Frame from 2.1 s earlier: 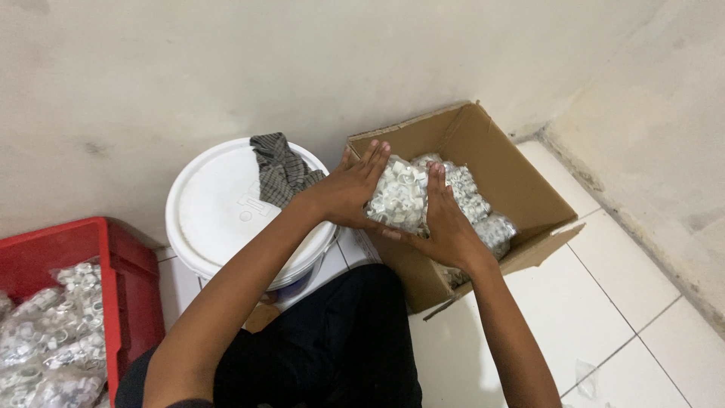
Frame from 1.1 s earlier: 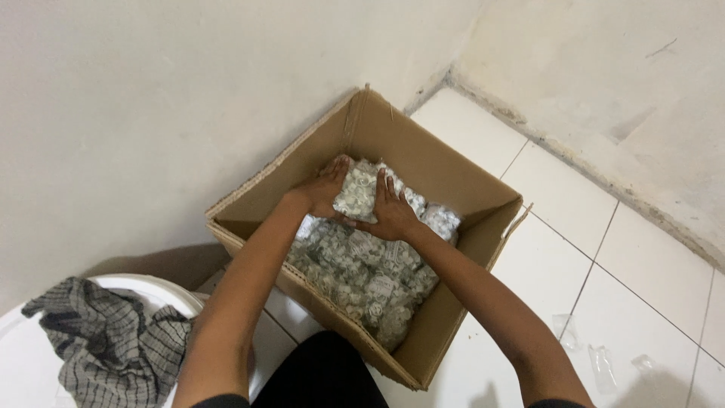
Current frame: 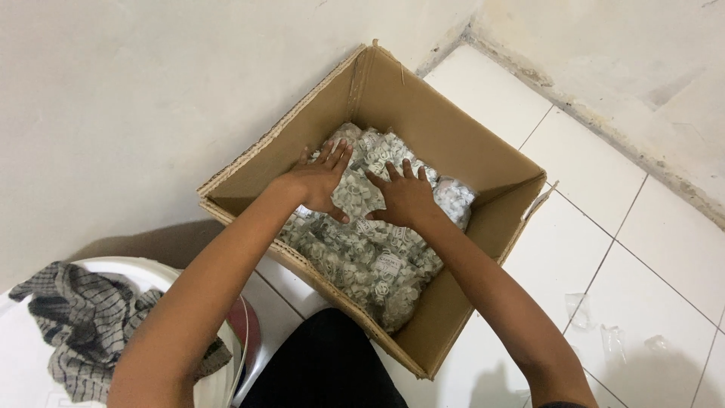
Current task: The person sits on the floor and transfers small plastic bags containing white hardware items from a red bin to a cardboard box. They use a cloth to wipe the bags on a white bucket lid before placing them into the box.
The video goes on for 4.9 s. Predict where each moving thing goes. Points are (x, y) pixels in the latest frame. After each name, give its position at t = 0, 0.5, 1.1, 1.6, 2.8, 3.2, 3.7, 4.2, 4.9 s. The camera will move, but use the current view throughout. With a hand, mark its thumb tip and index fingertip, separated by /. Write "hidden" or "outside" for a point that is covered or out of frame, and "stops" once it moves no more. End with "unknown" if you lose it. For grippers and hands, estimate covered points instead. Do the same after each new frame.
left hand: (349, 226)/(350, 150) outside/(218, 364) outside outside outside outside outside outside outside
right hand: (368, 217)/(367, 175) (366, 351)/(348, 295) outside outside outside outside outside outside outside

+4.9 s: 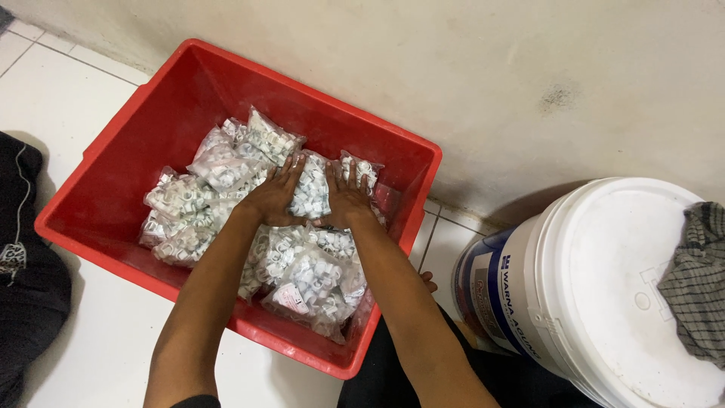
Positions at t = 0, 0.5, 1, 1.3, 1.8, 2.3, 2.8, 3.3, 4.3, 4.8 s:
clear bag of white clips: (312, 188) (395, 244) outside outside outside outside outside outside outside outside
gray checked cloth: (697, 283) (697, 283) (697, 283) outside outside outside stops
left hand: (313, 227)/(305, 157) (345, 213)/(325, 125) (565, 340)/(618, 213) (674, 369)/(676, 255) (686, 373)/(724, 265) (700, 383)/(711, 258) (693, 378)/(708, 252) (707, 385)/(717, 261) (687, 374)/(707, 253) (681, 379)/(711, 254)
right hand: (314, 227)/(328, 164) (350, 209)/(361, 138) (597, 355)/(699, 247) outside outside outside/(711, 293) (699, 355)/(697, 313) (701, 333)/(704, 295) (703, 367)/(704, 327) (716, 364)/(696, 330)

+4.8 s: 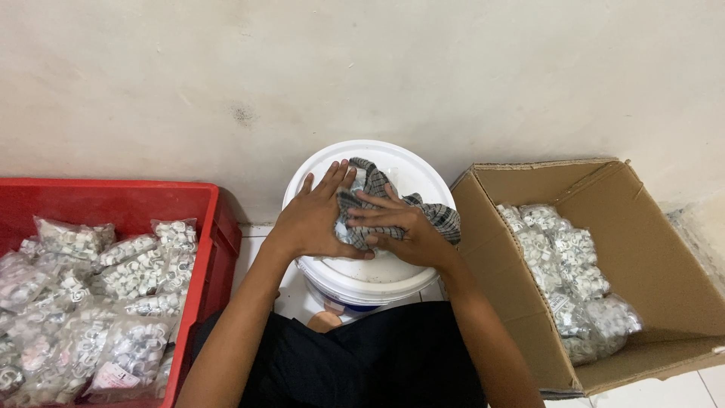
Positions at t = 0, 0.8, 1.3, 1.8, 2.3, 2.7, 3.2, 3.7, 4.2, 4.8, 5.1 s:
clear bag of white clips: (349, 227) (364, 221) (363, 222) (361, 223) (362, 224) (352, 226) (352, 225) stops
gray checked cloth: (391, 207) (407, 202) (405, 199) (405, 201) (405, 202) (399, 208) (399, 205) (407, 201) (406, 198) (408, 199) (403, 203)
right hand: (362, 237)/(348, 222) (371, 199)/(367, 181) (368, 204)/(364, 182) (364, 214)/(358, 193) (364, 215)/(355, 196) (358, 246)/(348, 225) (359, 233)/(351, 211) (367, 212)/(358, 185) (366, 211)/(361, 184) (365, 220)/(357, 195) (362, 227)/(348, 217)

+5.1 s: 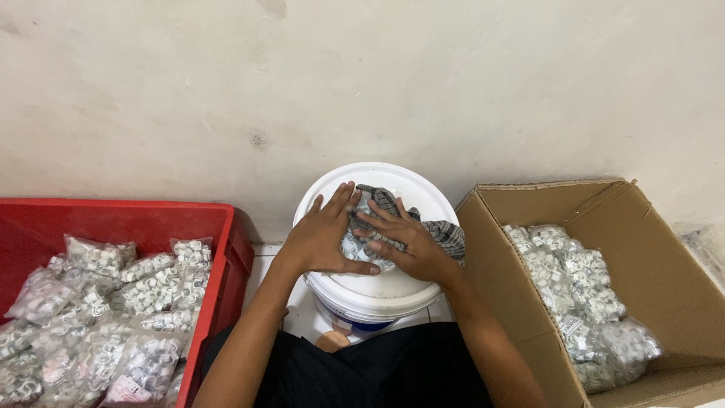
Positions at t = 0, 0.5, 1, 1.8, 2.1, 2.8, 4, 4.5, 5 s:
right hand: (366, 243)/(353, 234) (364, 241)/(355, 231) (363, 247)/(353, 227) (373, 224)/(366, 197) (366, 244)/(353, 230) (371, 226)/(366, 204) (375, 220)/(376, 201) (375, 220)/(377, 199) (373, 222)/(371, 199)

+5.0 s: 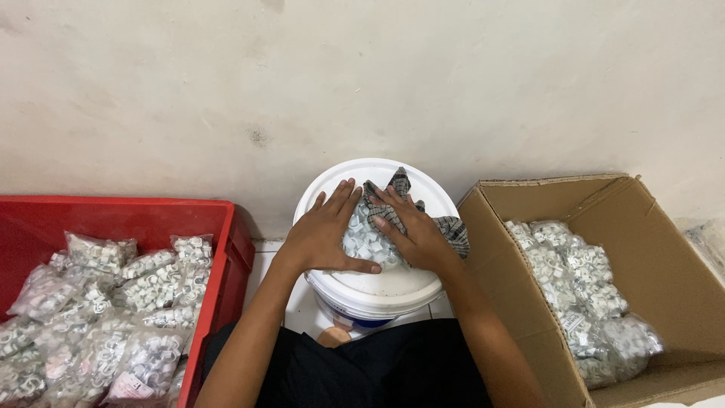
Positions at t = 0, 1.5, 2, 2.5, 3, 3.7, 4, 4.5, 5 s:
gray checked cloth: (410, 211) (409, 212) (409, 211) (408, 211) (405, 214) (412, 212) (403, 219) (414, 195) (432, 200)
right hand: (374, 219)/(371, 196) (371, 222)/(365, 206) (371, 223)/(364, 203) (372, 224)/(362, 209) (370, 232)/(357, 216) (377, 216)/(370, 200) (368, 244)/(354, 228) (394, 202)/(396, 180) (378, 211)/(392, 184)

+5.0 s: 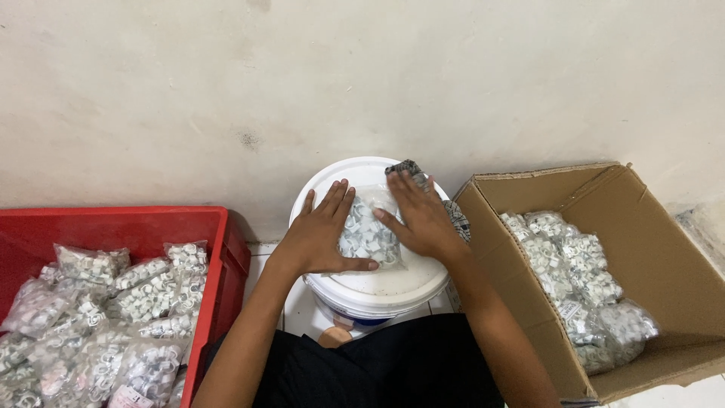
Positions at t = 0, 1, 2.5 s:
gray checked cloth: (428, 197) (434, 203) (414, 192)
left hand: (378, 270)/(356, 194) (354, 247)/(334, 170) (360, 241)/(355, 191)
right hand: (375, 211)/(387, 182) (375, 228)/(416, 176) (403, 216)/(428, 173)

